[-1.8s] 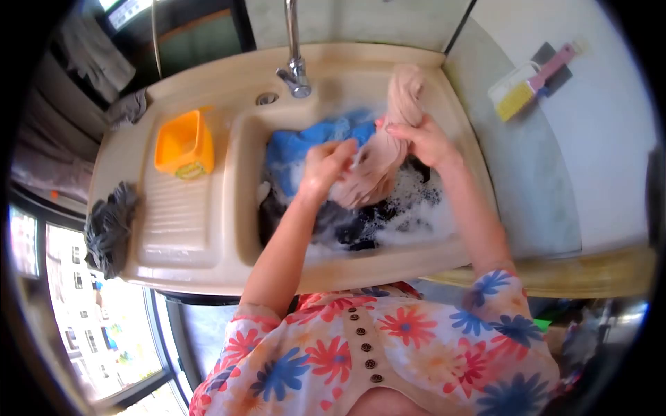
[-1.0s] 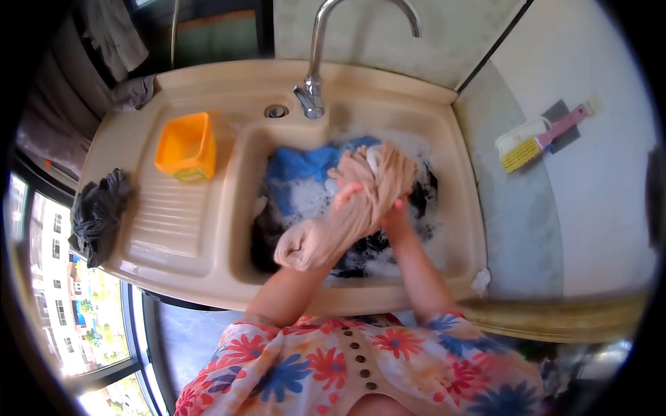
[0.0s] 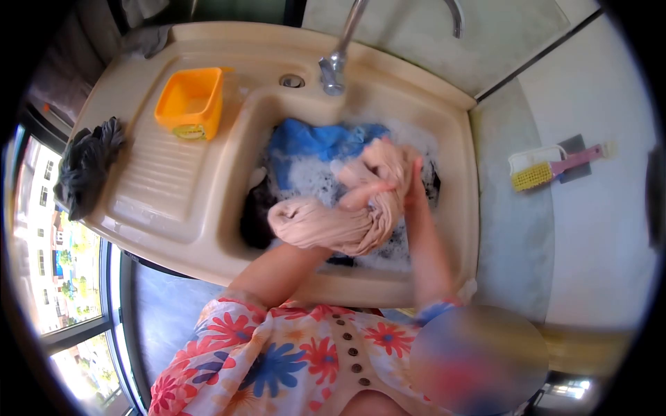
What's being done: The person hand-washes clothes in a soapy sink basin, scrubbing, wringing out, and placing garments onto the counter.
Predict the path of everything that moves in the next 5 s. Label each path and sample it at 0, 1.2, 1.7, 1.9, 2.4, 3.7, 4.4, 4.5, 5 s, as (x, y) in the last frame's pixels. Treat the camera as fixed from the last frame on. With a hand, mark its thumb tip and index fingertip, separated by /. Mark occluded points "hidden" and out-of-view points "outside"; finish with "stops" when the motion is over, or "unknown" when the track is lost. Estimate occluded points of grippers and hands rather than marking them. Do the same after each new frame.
beige garment: (364, 216) (329, 228) (309, 218) (342, 187) (379, 195) (371, 167) (66, 151) (91, 130) (117, 141)
large black garment: (383, 240) (383, 240) (383, 240) (383, 240) (383, 240) (383, 240) (383, 240) (383, 240) (378, 226)
left hand: (390, 177)/(394, 179) (369, 201)/(362, 186) (351, 184)/(343, 177) (323, 149)/(322, 146) (375, 178)/(377, 166) (323, 183)/(328, 151) (71, 118)/(66, 101) (92, 127)/(83, 109) (109, 133)/(100, 118)
right hand: (415, 156)/(386, 139) (343, 175)/(356, 161) (305, 252)/(285, 222) (362, 242)/(346, 230) (407, 169)/(408, 169) (442, 80)/(435, 82) (330, 133)/(323, 132) (357, 149)/(353, 147) (375, 204)/(380, 201)

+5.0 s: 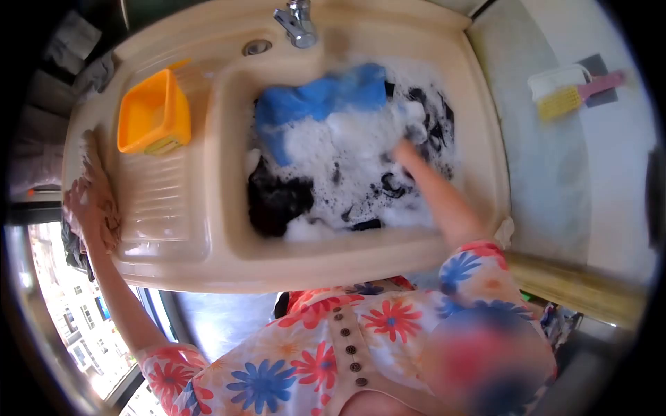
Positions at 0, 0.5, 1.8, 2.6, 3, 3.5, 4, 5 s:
large black garment: (395, 179) (394, 151) (411, 153) (396, 159) (390, 150) (394, 156) (383, 136) (458, 126)
left hand: (90, 186)/(75, 178) (339, 164)/(344, 147) (376, 160)/(376, 154) (359, 125)/(364, 124) (377, 161)/(375, 141) (363, 132)/(376, 132) (303, 119)/(305, 111) (288, 25)/(296, 26)
right hand: (387, 151)/(392, 146) (407, 151)/(414, 153) (421, 138)/(427, 115) (401, 133)/(407, 130) (403, 152)/(407, 141) (370, 120)/(373, 127) (428, 129)/(433, 132) (522, 48)/(514, 43)

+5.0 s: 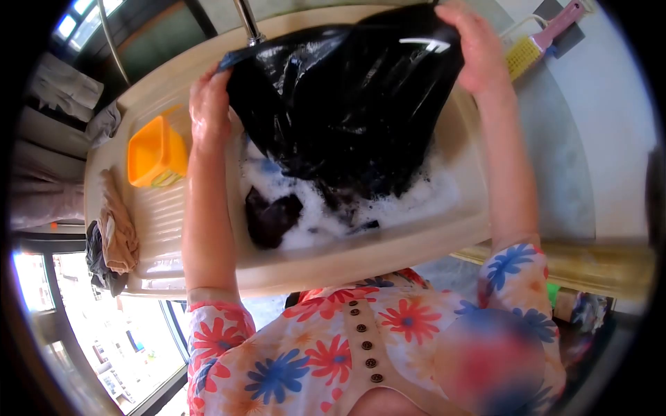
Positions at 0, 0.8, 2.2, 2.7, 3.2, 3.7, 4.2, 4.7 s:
large black garment: (338, 109) (341, 134) (328, 155) (322, 101) (322, 69) (356, 153) (355, 148) (345, 153)
left hand: (233, 66)/(242, 64) (307, 158)/(306, 152) (216, 121)/(221, 115) (119, 32)/(135, 28) (89, 22)/(104, 21) (335, 166)/(334, 154) (296, 130)/(304, 124) (298, 168)/(293, 160)
right hand: (442, 14)/(433, 12) (391, 163)/(392, 150) (414, 164)/(415, 159) (506, 51)/(483, 43) unknown

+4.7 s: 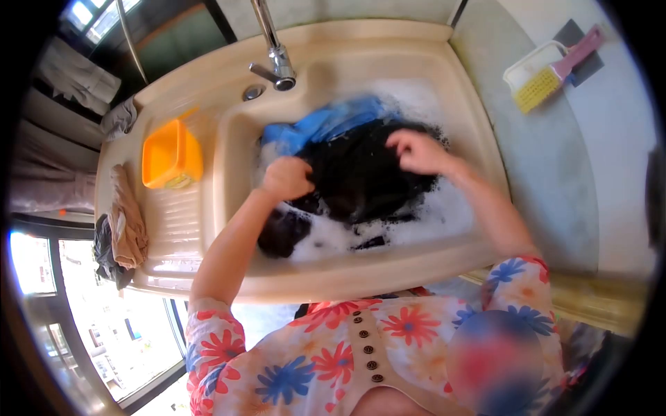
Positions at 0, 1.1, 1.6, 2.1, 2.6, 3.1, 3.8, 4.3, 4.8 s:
large black garment: (359, 172) (389, 172) (395, 125) (366, 165) (351, 186) (340, 188) (361, 180) (345, 189) (350, 191)
left hand: (311, 183)/(307, 174) (337, 150)/(345, 153) (409, 55)/(408, 55) unknown
right hand: (404, 160)/(396, 146) (344, 150)/(349, 155) (415, 58)/(390, 58) unknown

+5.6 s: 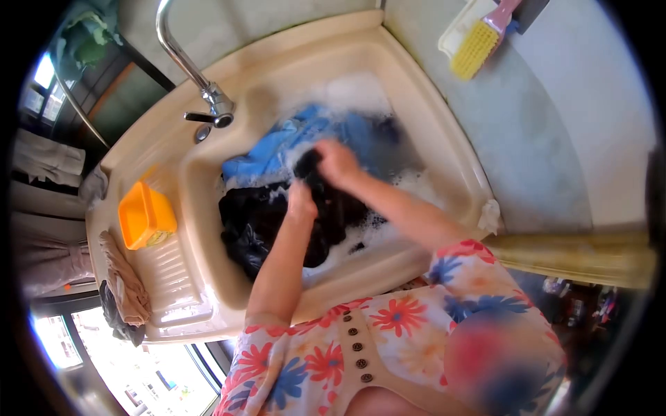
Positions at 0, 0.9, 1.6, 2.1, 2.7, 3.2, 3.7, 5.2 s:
large black garment: (317, 213) (312, 209) (309, 213) (320, 202) (307, 222) (315, 198) (332, 187) (327, 177)
left hand: (307, 167)/(316, 164) (316, 172)/(320, 169) (304, 169)/(320, 166) (303, 164)/(318, 165) (329, 196)/(318, 166) (291, 181)/(297, 179) (301, 177)/(290, 164) (284, 185)/(280, 181)
right hand: (323, 174)/(317, 161) (319, 160)/(316, 152) (317, 212)/(308, 198) (371, 149)/(377, 148) (339, 168)/(327, 146) (352, 162)/(355, 157) (364, 151)/(363, 134) (361, 140)/(363, 133)

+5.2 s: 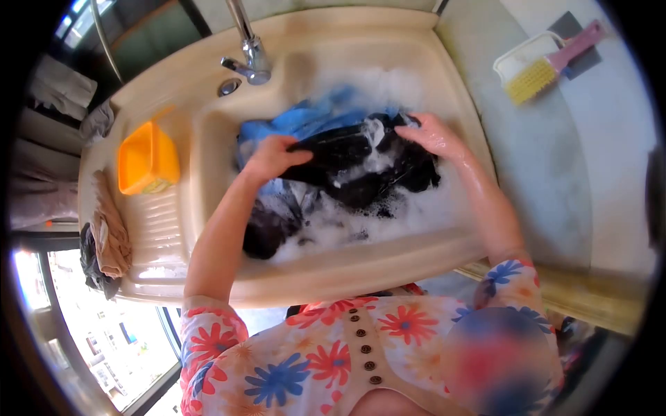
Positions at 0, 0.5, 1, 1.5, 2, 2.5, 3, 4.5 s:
large black garment: (354, 161) (349, 122) (361, 158) (307, 38) (212, 123) (300, 167) (288, 138) (343, 204)
left hand: (308, 158)/(303, 154) (261, 87)/(276, 93) (345, 120)/(337, 116) unknown
right hand: (397, 133)/(398, 127) (409, 77)/(408, 76) (389, 161)/(388, 129) (339, 177)/(334, 159) (390, 123)/(385, 113) (326, 115)/(278, 77) (302, 93)/(296, 53) (321, 124)/(322, 111)

